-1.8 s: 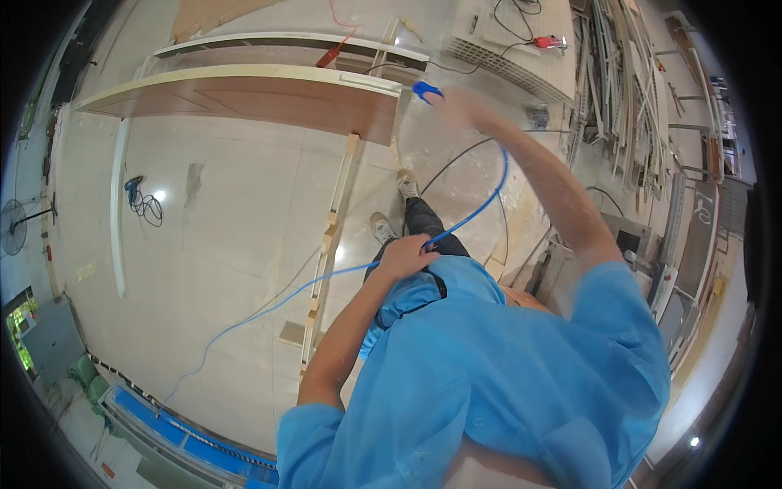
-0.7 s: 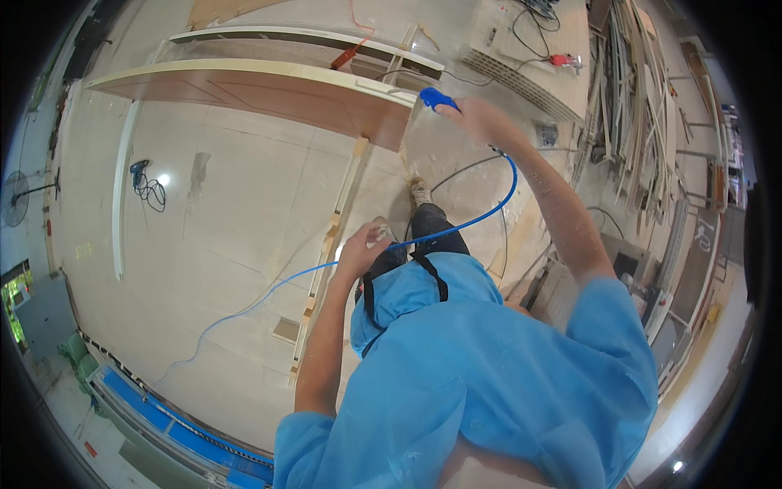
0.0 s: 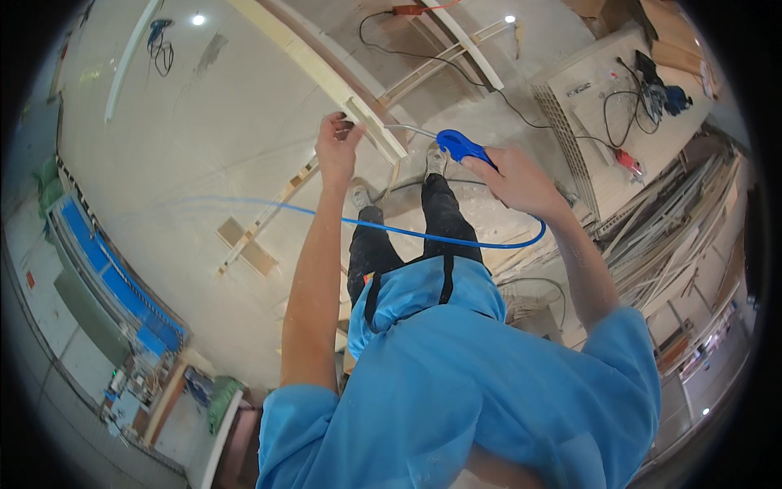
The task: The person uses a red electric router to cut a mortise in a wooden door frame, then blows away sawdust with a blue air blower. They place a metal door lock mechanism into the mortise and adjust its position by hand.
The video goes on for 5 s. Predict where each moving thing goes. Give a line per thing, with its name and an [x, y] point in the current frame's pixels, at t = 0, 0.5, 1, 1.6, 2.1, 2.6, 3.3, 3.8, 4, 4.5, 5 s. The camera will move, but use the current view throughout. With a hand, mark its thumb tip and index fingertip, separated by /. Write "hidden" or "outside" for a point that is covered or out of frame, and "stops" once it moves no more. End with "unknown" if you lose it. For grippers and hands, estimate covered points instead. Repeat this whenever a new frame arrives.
blue air blow gun with hose: [462, 147] [463, 175] [458, 179] [465, 186] [463, 192] [439, 156] [427, 184] [397, 229] [392, 225] [393, 207] [371, 207]
left hand: [362, 122]/[346, 114] [384, 156]/[366, 140] [443, 226]/[440, 213] [447, 243]/[441, 229] [460, 257]/[458, 244] [444, 235]/[440, 224] [422, 209]/[428, 200] [385, 224]/[404, 226] [389, 225]/[404, 228] [403, 249]/[405, 254] [371, 225]/[367, 222]
right hand: [466, 163]/[478, 175] [470, 186]/[477, 191] [457, 192]/[465, 196] [461, 209]/[469, 210] [459, 215]/[466, 215] [434, 182]/[445, 186] [425, 207]/[435, 198] [408, 255]/[408, 236] [401, 250]/[405, 239] [394, 221]/[404, 224] [493, 232]/[495, 236]

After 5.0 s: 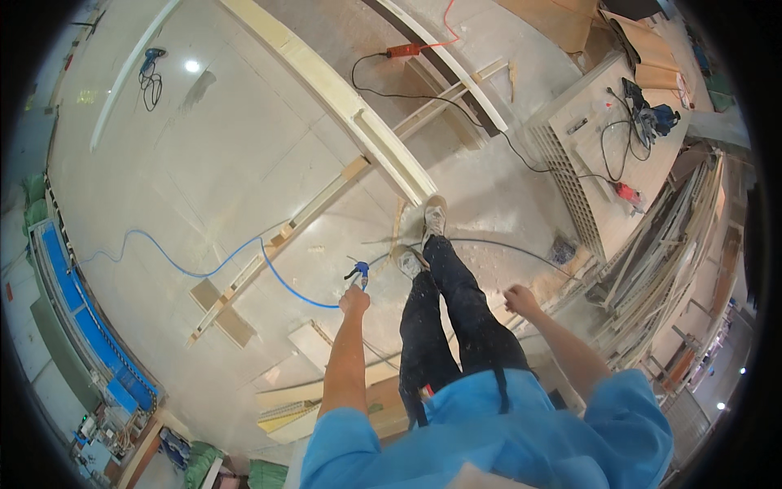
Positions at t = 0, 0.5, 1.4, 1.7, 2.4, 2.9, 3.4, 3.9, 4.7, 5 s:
blue air blow gun with hose: [360, 274] [356, 233] stops
red electric router: [628, 194] [628, 194] [629, 194] [650, 192] [635, 274] [583, 278] [614, 259] [598, 188] [518, 28] [414, 30]
left hand: [363, 294]/[358, 291] [372, 280]/[368, 277] [500, 268]/[491, 273] [600, 197]/[589, 195] [591, 196]/[590, 196] [551, 227]/[571, 207] [534, 194]/[549, 194] [494, 130]/[522, 124] [504, 204]/[522, 173] [486, 329]/[480, 326]
right hand: [503, 293]/[504, 297] [508, 314]/[509, 317] [618, 188]/[614, 194] [625, 194]/[620, 196] [626, 299]/[621, 226] [622, 297]/[624, 244] [538, 259]/[551, 213] [540, 218]/[525, 133] [488, 56]/outside [394, 26]/outside

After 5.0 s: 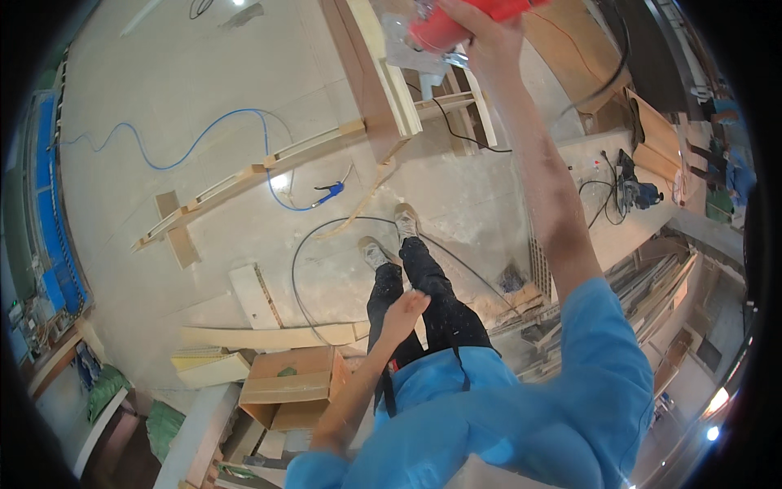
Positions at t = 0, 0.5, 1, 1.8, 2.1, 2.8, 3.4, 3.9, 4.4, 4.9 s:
red electric router: [458, 18] [421, 36] [427, 31] [405, 42] [397, 52] [401, 49] [394, 49] stops
left hand: [427, 300]/[421, 299] [418, 330]/[409, 323] stops
right hand: [449, 4]/outside [413, 11]/outside [412, 17]/outside [388, 31]/outside [390, 33]/outside [397, 21]/[407, 2] [387, 23]/outside [391, 21]/[399, 1] [389, 21]/outside [386, 24]/outside

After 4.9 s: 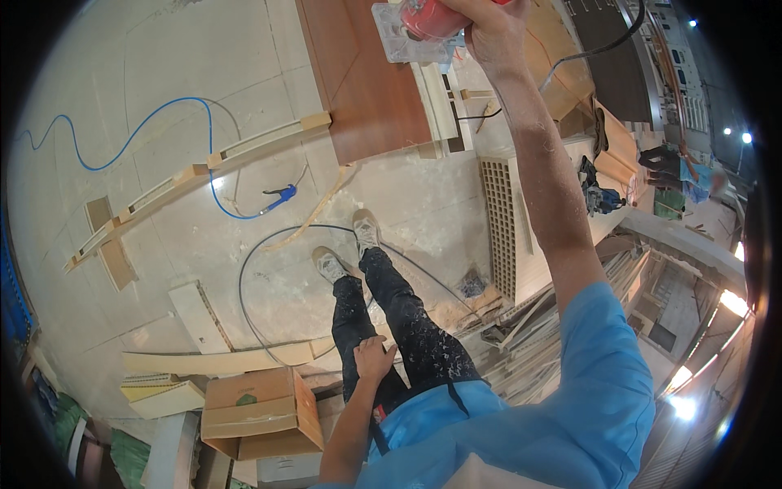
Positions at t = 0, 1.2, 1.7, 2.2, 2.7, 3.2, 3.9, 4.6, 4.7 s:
red electric router: [434, 18] [448, 16] [455, 17] [459, 19] [472, 22] [479, 30] [484, 32] [490, 37] [491, 37]
right hand: outside outside [439, 1]/outside [438, 3]/outside [445, 9]/outside [450, 17]/outside [453, 25]/[464, 4] [460, 33]/[472, 13] [461, 33]/[473, 14]

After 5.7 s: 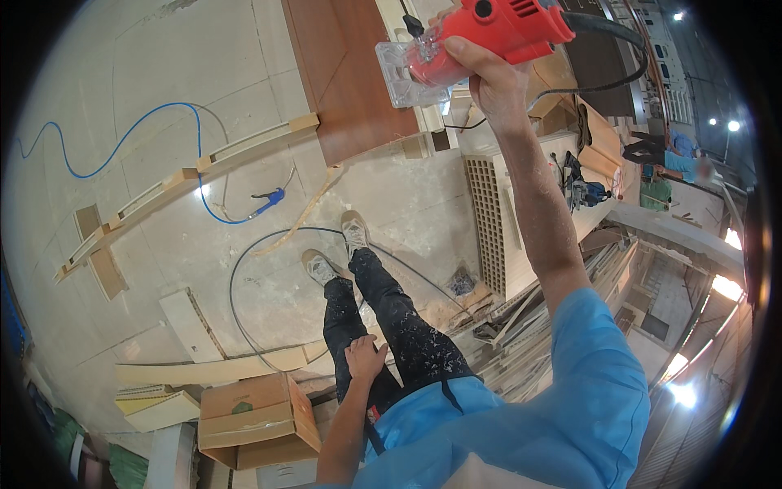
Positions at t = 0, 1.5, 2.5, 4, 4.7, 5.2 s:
red electric router: [480, 38] [489, 52] [494, 63] [504, 81] [508, 93] [509, 100]
right hand: [451, 43]/[458, 12] [461, 59]/[460, 28] [465, 72]/[464, 37] [468, 93]/[478, 66] [474, 104]/[481, 73] [477, 114]/[481, 79]

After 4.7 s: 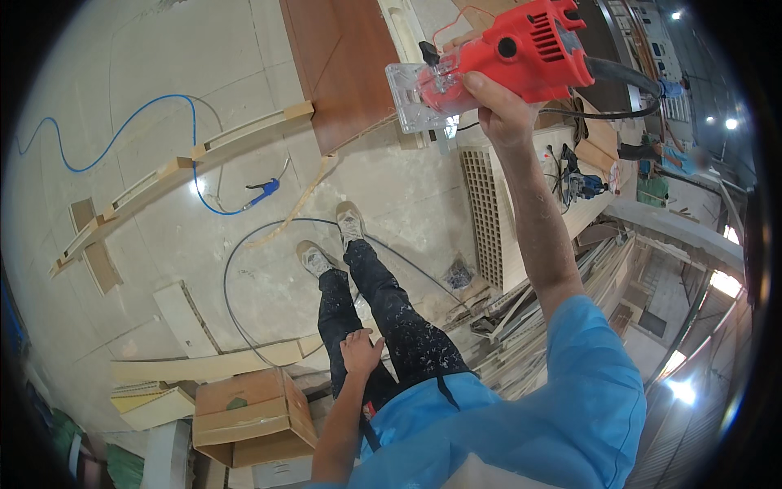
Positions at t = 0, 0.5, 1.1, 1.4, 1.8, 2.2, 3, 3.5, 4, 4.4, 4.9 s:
red electric router: [501, 65] [503, 73] [700, 270] [696, 364] [664, 349] [623, 293] [558, 239] [540, 242] [538, 238] stops
long metal door lock bolt: hidden hidden [512, 164] [512, 164] [512, 164] [512, 164] [512, 164] [512, 164] [512, 164] [500, 157] [515, 182]
left hand: [382, 340]/[370, 332] [381, 340]/[368, 331] [433, 340]/[440, 298] [684, 390]/[685, 325] [643, 327]/[648, 290] [613, 263]/[583, 273] [535, 234]/[538, 221] [517, 241]/[525, 231] [516, 242]/[521, 229] [486, 161]/[485, 150] [500, 189]/[495, 195]
right hand: [467, 75]/[473, 45] [470, 86]/[474, 53] [561, 237]/[588, 170] [592, 316]/[670, 275] [591, 305]/[634, 287] [575, 268]/[598, 257] [466, 267]/[461, 263] [485, 267]/[483, 264] [480, 276]/[478, 272] [481, 283]/[479, 279] [518, 226]/[514, 225]

